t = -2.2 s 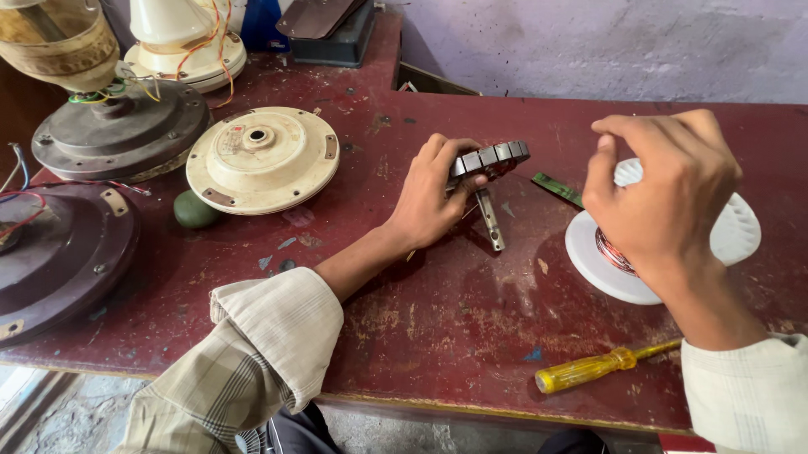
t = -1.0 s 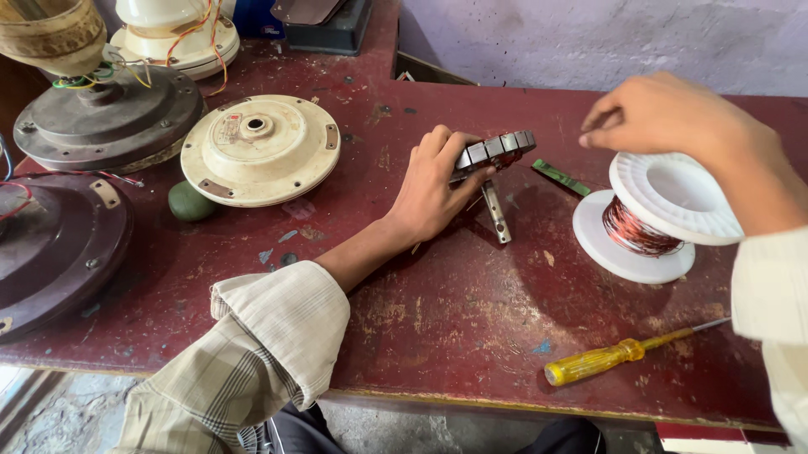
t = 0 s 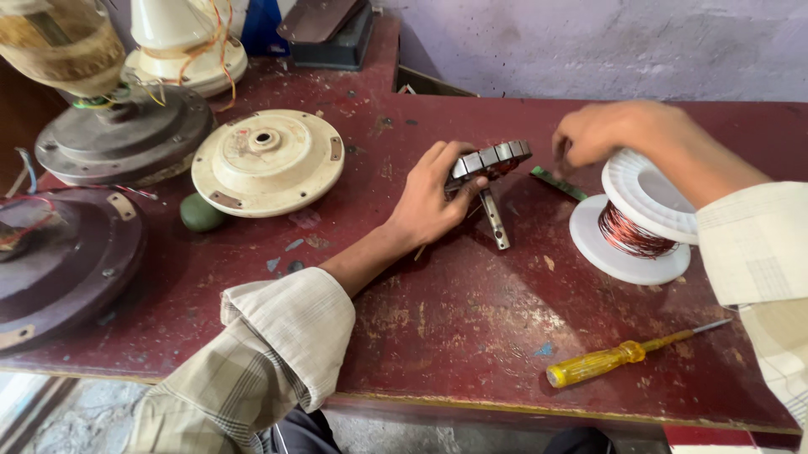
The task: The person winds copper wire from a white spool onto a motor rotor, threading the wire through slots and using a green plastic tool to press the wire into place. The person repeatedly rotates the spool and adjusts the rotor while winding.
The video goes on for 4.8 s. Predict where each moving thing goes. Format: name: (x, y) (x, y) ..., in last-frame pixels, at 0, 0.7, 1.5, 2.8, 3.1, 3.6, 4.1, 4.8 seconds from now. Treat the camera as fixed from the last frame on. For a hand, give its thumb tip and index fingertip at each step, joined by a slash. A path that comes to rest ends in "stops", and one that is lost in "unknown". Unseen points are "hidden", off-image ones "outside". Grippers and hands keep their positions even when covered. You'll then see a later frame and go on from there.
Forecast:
flat green plastic tool: (557, 184) (541, 106) (554, 132) (549, 172) (551, 172) (546, 165) (552, 170) (554, 169)
left hand: (484, 179)/(473, 152) (484, 185)/(471, 157) (472, 189)/(472, 152) (484, 175)/(489, 149) (487, 177)/(492, 151) (482, 176)/(486, 149) (481, 195)/(488, 148) (482, 201)/(488, 148)
right hand: (569, 168)/(564, 159) (548, 128)/(557, 114) (545, 144)/(535, 125) (512, 147)/(515, 137) (512, 146)/(514, 137) (513, 146)/(516, 136) (516, 150)/(520, 136) (523, 148)/(525, 133)

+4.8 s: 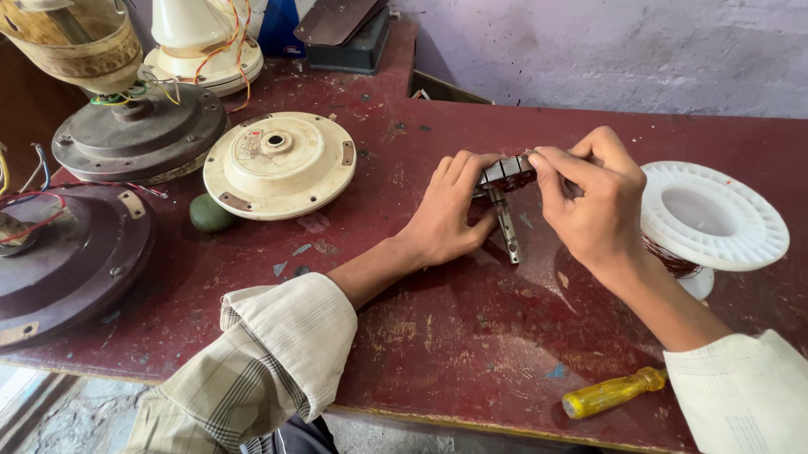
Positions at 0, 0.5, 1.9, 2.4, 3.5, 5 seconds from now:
flat green plastic tool: (569, 184) (541, 157) hidden (553, 169) (539, 190) (536, 202)
left hand: (492, 214)/(500, 160) (489, 218)/(500, 159) (491, 218)/(492, 161) (495, 221)/(485, 155) (489, 224)/(488, 163) (492, 227)/(488, 167)
right hand: (537, 161)/(539, 146) (537, 167)/(541, 145) (543, 200)/(518, 167) (559, 188)/(537, 147) (535, 213)/(509, 170) (535, 216)/(505, 173)

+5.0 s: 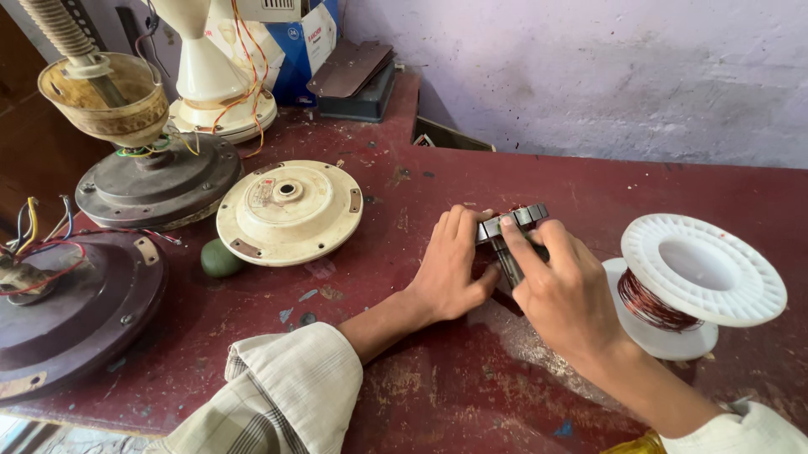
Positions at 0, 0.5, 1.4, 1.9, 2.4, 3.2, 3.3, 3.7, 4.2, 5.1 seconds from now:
flat green plastic tool: (537, 247) (530, 235) (520, 252) (533, 250) (523, 249) (525, 238) (527, 237) (543, 242) (545, 233) (516, 256)
left hand: (493, 270)/(489, 212) (488, 264)/(486, 212) (486, 258)/(492, 222) (485, 255)/(488, 225) (487, 253)/(486, 225) (493, 248)/(480, 227) (493, 246)/(478, 227) (485, 254)/(476, 229) (489, 255)/(477, 235) (485, 259)/(483, 230)
right hand: (536, 260)/(505, 219) (533, 257)/(505, 214) (527, 259)/(493, 230) (532, 264)/(504, 225) (531, 261)/(500, 227) (535, 257)/(506, 223) (538, 253)/(509, 222) (538, 256)/(514, 219) (548, 252)/(525, 215) (524, 259)/(493, 236)

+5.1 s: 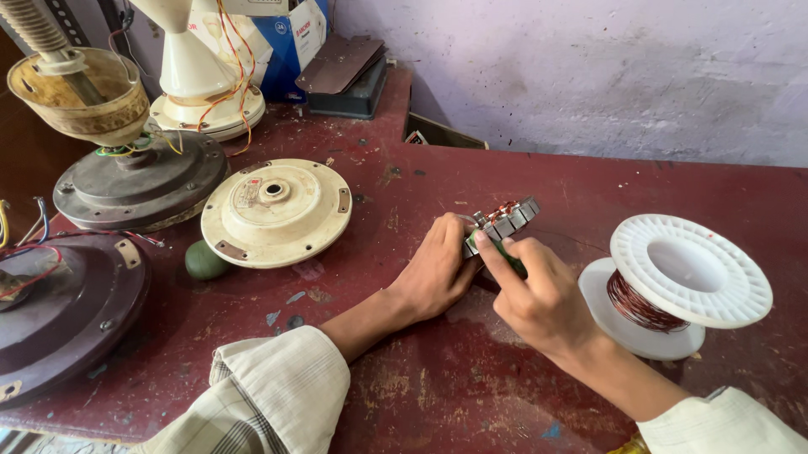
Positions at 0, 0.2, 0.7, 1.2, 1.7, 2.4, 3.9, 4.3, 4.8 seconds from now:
flat green plastic tool: (505, 257) (547, 224) (560, 221) (554, 225) (543, 227) (518, 260) (554, 231) stops
right hand: (513, 259)/(482, 237) (543, 243)/(517, 209) (554, 237)/(532, 202) (550, 245)/(524, 205) (539, 245)/(512, 214) (524, 266)/(491, 237) (553, 255)/(523, 218) (552, 252)/(522, 216) (547, 252)/(523, 212)

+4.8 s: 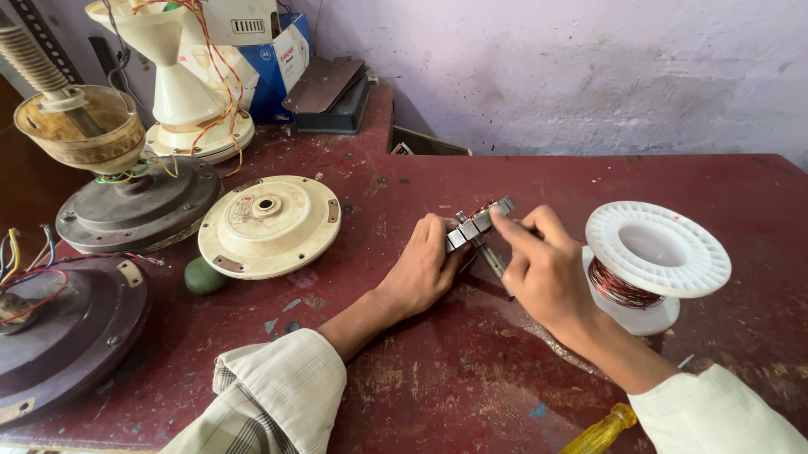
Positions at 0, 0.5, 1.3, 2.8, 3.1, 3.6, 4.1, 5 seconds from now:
flat green plastic tool: (525, 228) (528, 223) (511, 234) (518, 228) (509, 238) (531, 216) (528, 216) (525, 225)
right hand: (523, 245)/(498, 209) (522, 239)/(491, 208) (508, 247)/(480, 218) (515, 242)/(487, 214) (506, 249)/(475, 219) (527, 234)/(502, 203) (529, 231)/(500, 201) (523, 236)/(490, 209)

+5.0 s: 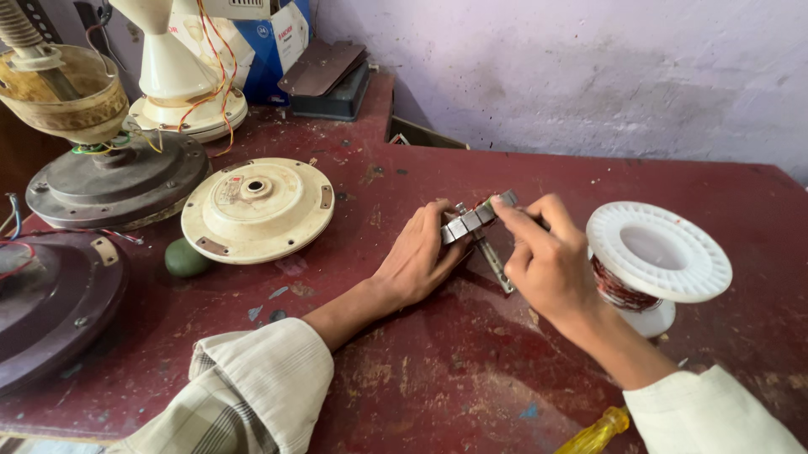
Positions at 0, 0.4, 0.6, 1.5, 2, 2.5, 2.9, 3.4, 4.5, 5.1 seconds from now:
flat green plastic tool: (530, 217) (531, 220) (536, 215) (536, 215) (528, 219) (531, 222) (524, 217) (530, 224) (533, 217) (514, 237)
right hand: (528, 229)/(495, 198) (528, 232)/(498, 199) (532, 230)/(503, 199) (525, 229)/(502, 199) (523, 236)/(497, 204) (528, 236)/(498, 203) (525, 240)/(495, 204) (528, 241)/(498, 207) (526, 236)/(502, 200) (507, 251)/(477, 218)

